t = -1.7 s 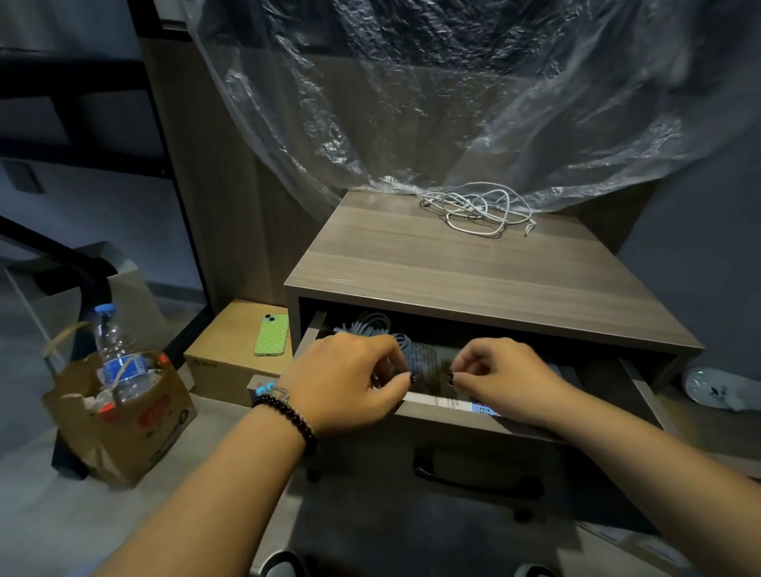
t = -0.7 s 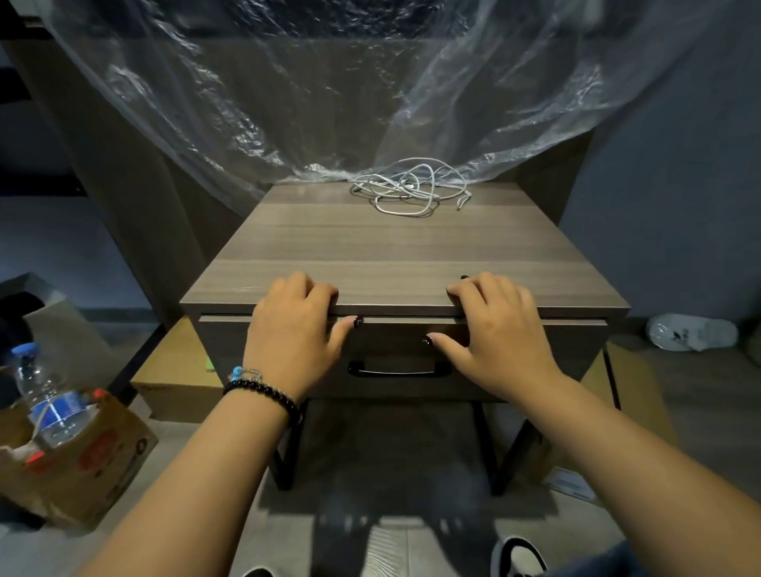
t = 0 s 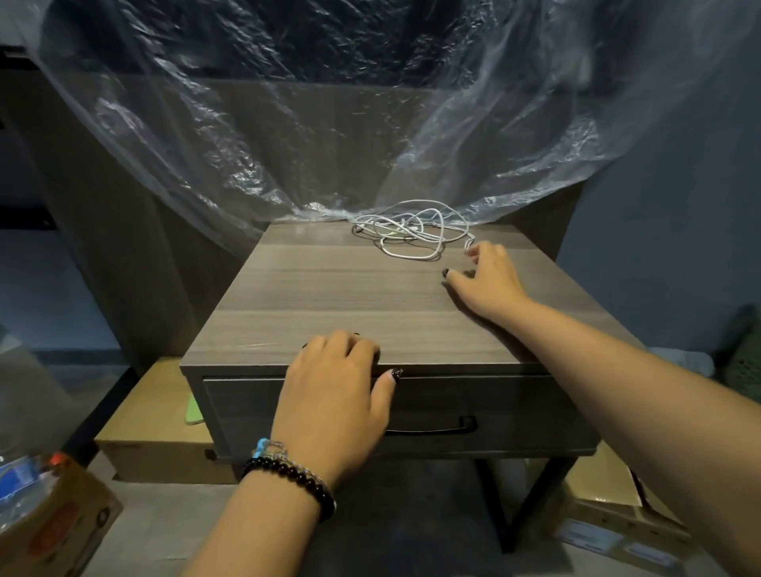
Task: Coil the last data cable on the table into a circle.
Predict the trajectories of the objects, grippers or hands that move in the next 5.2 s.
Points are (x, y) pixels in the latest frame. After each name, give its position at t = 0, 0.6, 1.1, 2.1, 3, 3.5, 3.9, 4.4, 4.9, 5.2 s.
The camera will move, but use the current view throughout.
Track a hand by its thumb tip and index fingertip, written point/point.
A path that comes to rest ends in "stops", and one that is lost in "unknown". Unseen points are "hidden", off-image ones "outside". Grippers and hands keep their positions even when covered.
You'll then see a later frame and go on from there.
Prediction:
thick white data cable: (405, 234) (410, 237) (438, 300) (420, 361) (337, 313) (334, 294) (361, 286) (392, 268) (379, 278) (372, 286)
thin off-white data cable: (426, 222) (420, 221) (458, 251) (499, 304) (444, 245) (454, 247) (454, 247) (412, 283) (419, 286) (405, 277)
left hand: (400, 358)/(387, 327) (399, 355)/(385, 326) (396, 375)/(379, 331) (390, 357)/(398, 338) (321, 326)/(315, 307) (319, 302)/(317, 288) (344, 303)/(338, 288) (371, 291)/(380, 292) (359, 288)/(367, 279) (348, 286)/(349, 272)
right hand: (445, 269)/(465, 254) (448, 251)/(444, 250) (481, 346)/(475, 340) (477, 387)/(465, 369) (397, 246)/(404, 253) (409, 224)/(401, 227) (401, 216)/(389, 218) (378, 219)/(357, 218) (383, 295)/(371, 266) (388, 288)/(383, 291)

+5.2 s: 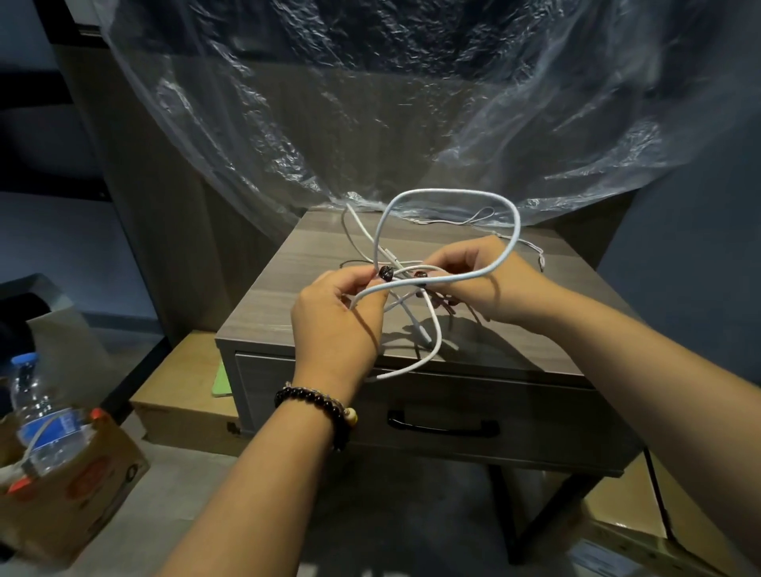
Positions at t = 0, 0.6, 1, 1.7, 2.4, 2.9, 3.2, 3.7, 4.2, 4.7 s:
thick white data cable: (404, 280) (361, 251) (315, 265) (355, 268) (451, 354) (457, 339) (459, 380) (536, 365) (487, 379) (474, 365)
thin off-white data cable: (438, 274) (421, 245) (438, 205) (421, 242) (441, 248) stops
left hand: (381, 277)/(384, 263) (339, 261)/(342, 260) (302, 270)/(316, 274) (343, 275)/(355, 281) (434, 352)/(442, 364) (407, 326)/(422, 340) (447, 356)/(449, 395) (468, 391)/(460, 372) (430, 343)/(430, 344) (427, 323)/(425, 342)
right hand: (421, 282)/(415, 286) (426, 230)/(425, 239) (479, 167)/(473, 174) (416, 260)/(417, 195) (495, 349)/(492, 317) (624, 289)/(613, 273) (499, 348)/(529, 249) (634, 285)/(626, 294) (534, 326)/(498, 298) (470, 377)/(461, 347)

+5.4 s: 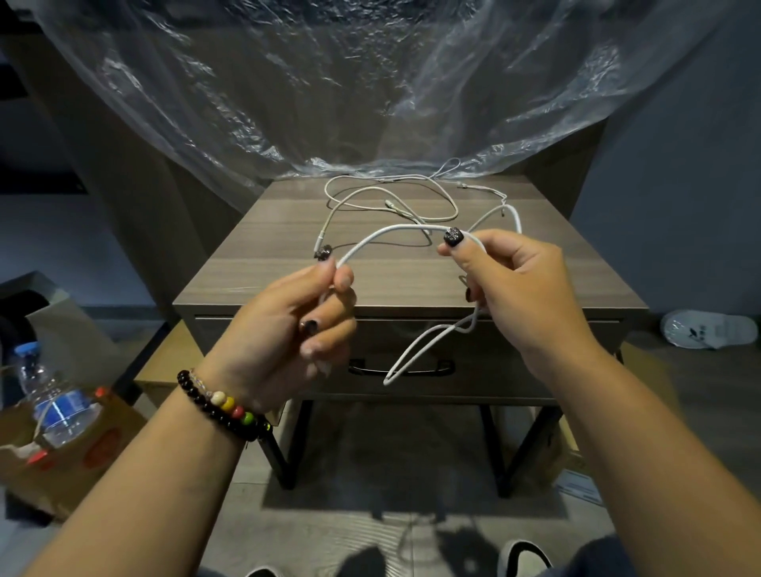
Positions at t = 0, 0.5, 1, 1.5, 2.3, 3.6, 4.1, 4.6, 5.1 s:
thick white data cable: (428, 268) (379, 283) (354, 329) (353, 341) (380, 329) (431, 329) (428, 312) (442, 293) (449, 283)
left hand: (335, 259)/(346, 284) (269, 232)/(297, 237) (278, 232)/(303, 243) (273, 242)/(296, 258) (252, 239)/(283, 221) (413, 350)/(403, 342) (383, 298)/(377, 335) (367, 283)/(374, 313) (394, 312)/(385, 346)
right hand: (451, 239)/(438, 249) (401, 297)/(370, 291) (360, 346)/(339, 357) (344, 384)/(333, 394) (408, 343)/(396, 291) (423, 329)/(429, 303) (443, 308)/(442, 284) (451, 288)/(456, 274) (466, 264)/(479, 264)

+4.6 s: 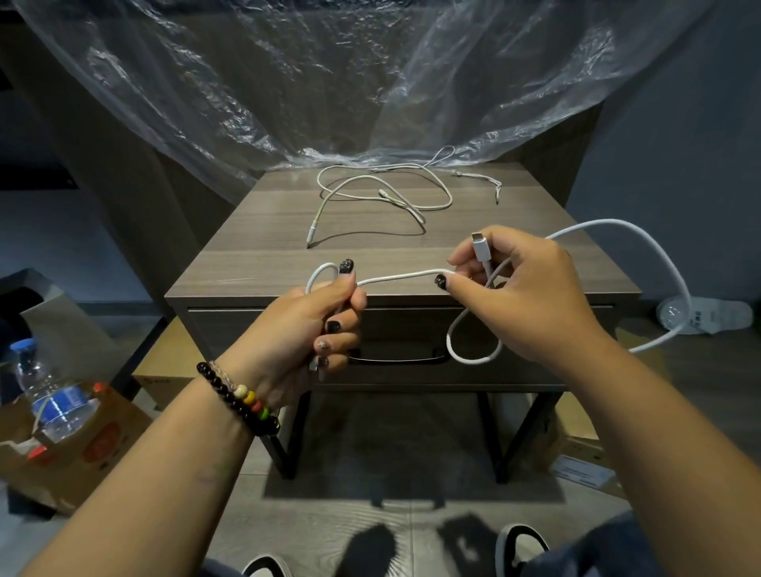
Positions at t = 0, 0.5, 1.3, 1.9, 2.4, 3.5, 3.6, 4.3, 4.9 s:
thick white data cable: (434, 280) (441, 270) (399, 300) (395, 310) (362, 328) (379, 334) (383, 337) (394, 326) (354, 272)
left hand: (358, 271)/(365, 301) (386, 300)/(377, 334) (348, 251)/(368, 302) (389, 286)/(375, 309) (306, 266)/(337, 264) (296, 242)/(330, 262) (323, 255)/(355, 281) (396, 344)/(389, 350) (342, 281)/(341, 294)
right hand: (443, 275)/(448, 260) (458, 251)/(471, 250) (394, 307)/(386, 299) (383, 332)/(366, 313) (374, 337)/(351, 326) (450, 243)/(433, 251) (483, 226)/(461, 235) (519, 225)/(485, 241) (536, 235)/(519, 212)

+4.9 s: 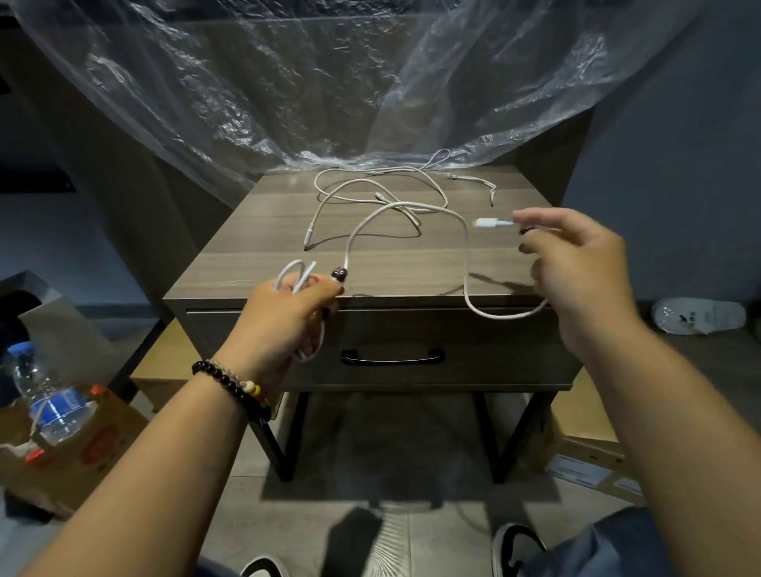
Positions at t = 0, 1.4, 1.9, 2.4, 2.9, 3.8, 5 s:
thick white data cable: (351, 274) (392, 318) (337, 264) (361, 301) (335, 271) (336, 303) (283, 311)
left hand: (339, 282)/(338, 295) (396, 324)/(370, 359) (315, 248)/(310, 283) (358, 307)/(368, 325) (339, 263)/(327, 297) (351, 267)/(332, 303) (259, 239)/(295, 261)
right hand: (529, 237)/(512, 214) (521, 210)/(496, 231) (444, 264)/(415, 286) (431, 280)/(402, 293) (425, 270)/(403, 278) (377, 323)/(365, 325) (380, 337)/(377, 355)

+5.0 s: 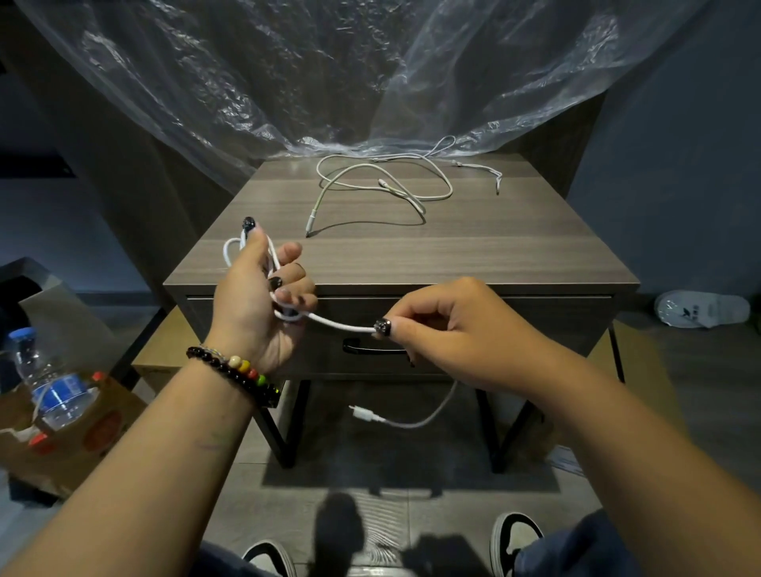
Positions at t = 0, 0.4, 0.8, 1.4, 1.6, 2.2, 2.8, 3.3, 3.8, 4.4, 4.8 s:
thick white data cable: (285, 297) (290, 289) (261, 284) (340, 326) (352, 333) (359, 327) (360, 342) (381, 334) (385, 347) (333, 296) (366, 327)
left hand: (260, 224)/(297, 247) (302, 224)/(305, 251) (249, 214)/(262, 244) (362, 288)/(359, 322) (375, 293)/(376, 328) (392, 291)/(395, 329) (403, 324)/(407, 342) (372, 257)/(447, 315) (408, 295)/(438, 358) (331, 232)/(352, 288) (384, 279)/(381, 332)
right hand: (384, 324)/(380, 343) (381, 336)/(375, 346) (397, 322)/(391, 330) (411, 297)/(405, 295) (414, 290)/(410, 286) (418, 280)/(413, 273) (413, 294)/(382, 274) (407, 308)/(381, 291) (411, 312)/(388, 307) (462, 261)/(453, 273) (460, 247)/(451, 257)

